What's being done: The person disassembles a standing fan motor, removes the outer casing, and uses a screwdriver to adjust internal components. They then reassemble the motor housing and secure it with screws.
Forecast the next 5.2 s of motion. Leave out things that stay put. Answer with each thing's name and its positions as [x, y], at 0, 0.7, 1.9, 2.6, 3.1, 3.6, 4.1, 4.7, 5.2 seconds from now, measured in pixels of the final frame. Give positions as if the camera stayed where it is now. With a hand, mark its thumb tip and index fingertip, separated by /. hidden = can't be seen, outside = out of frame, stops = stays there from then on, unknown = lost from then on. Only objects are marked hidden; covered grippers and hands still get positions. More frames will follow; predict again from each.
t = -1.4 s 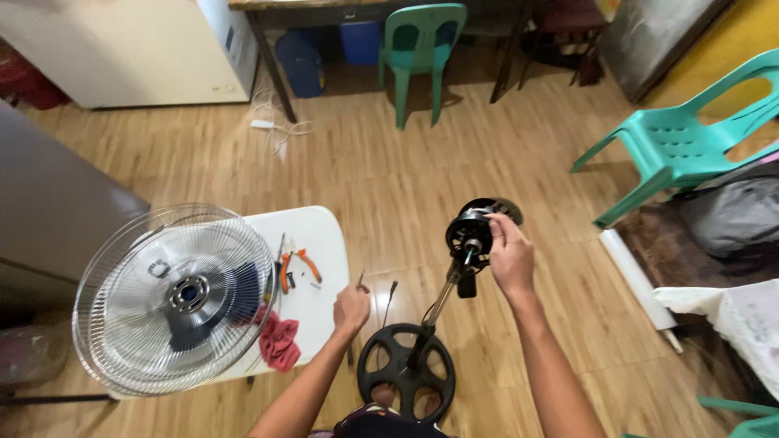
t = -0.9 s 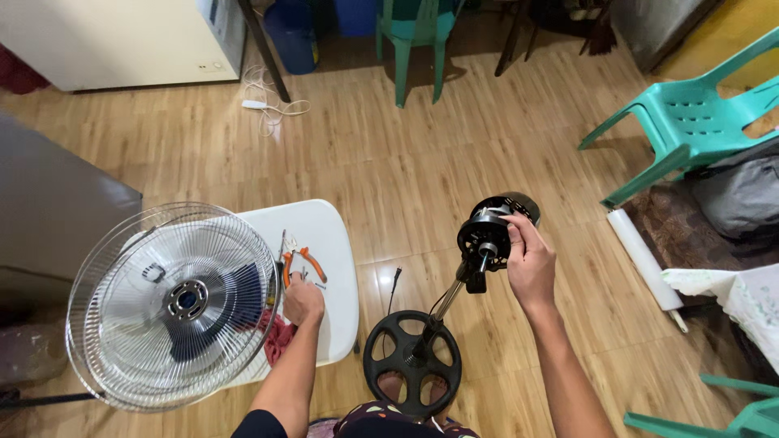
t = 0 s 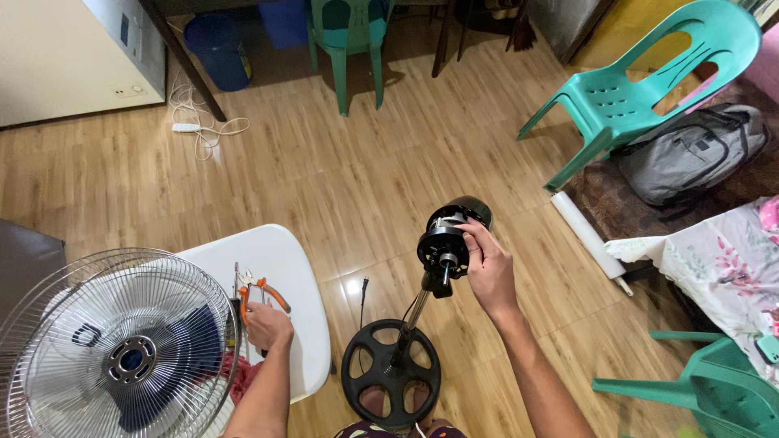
black standing fan with exposed motor: [428, 287] [428, 283] [436, 287] [441, 290] [443, 293] [442, 297] stops
small black-handled screwdriver: [263, 302] [294, 328] hidden [417, 262] [420, 258] hidden hidden hidden hidden
left hand: [267, 302]/[257, 310] [323, 319]/[322, 319] [440, 247]/[441, 243] [445, 251]/[448, 247] [448, 248]/[448, 244] [450, 252]/[444, 247] [445, 256]/[446, 254] [444, 256]/[444, 248] [449, 255]/[438, 230]
right hand: [468, 232]/[461, 223] [462, 224]/[459, 217] [459, 227]/[454, 217] [463, 230]/[459, 221] [466, 232]/[461, 221] [467, 236]/[460, 225] [465, 238]/[458, 226] [462, 258]/[460, 236] [453, 265]/[458, 257]

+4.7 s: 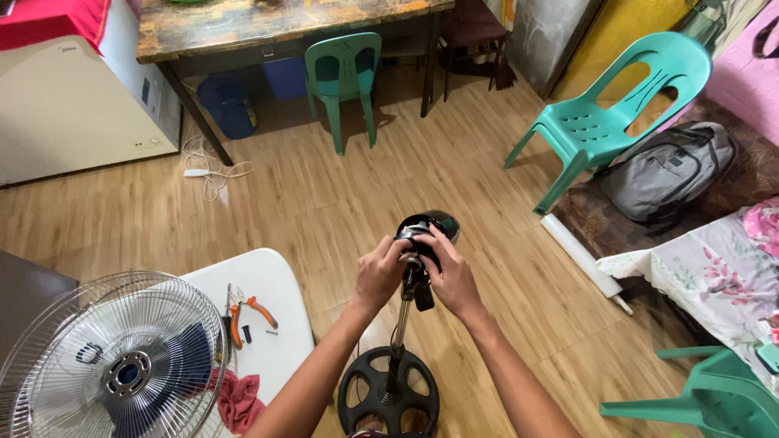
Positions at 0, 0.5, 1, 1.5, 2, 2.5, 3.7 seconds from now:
left hand: [409, 254]/[408, 246] [413, 253]/[402, 231] [411, 261]/[404, 242] [410, 259]/[404, 240] [411, 257]/[404, 239] [407, 257]/[400, 239] [389, 261]/[388, 256]
right hand: [423, 253]/[420, 234] [416, 260]/[420, 252] [425, 266]/[426, 258] [429, 268]/[431, 266] [429, 263]/[429, 261] [423, 262]/[424, 255] [420, 259]/[424, 252]

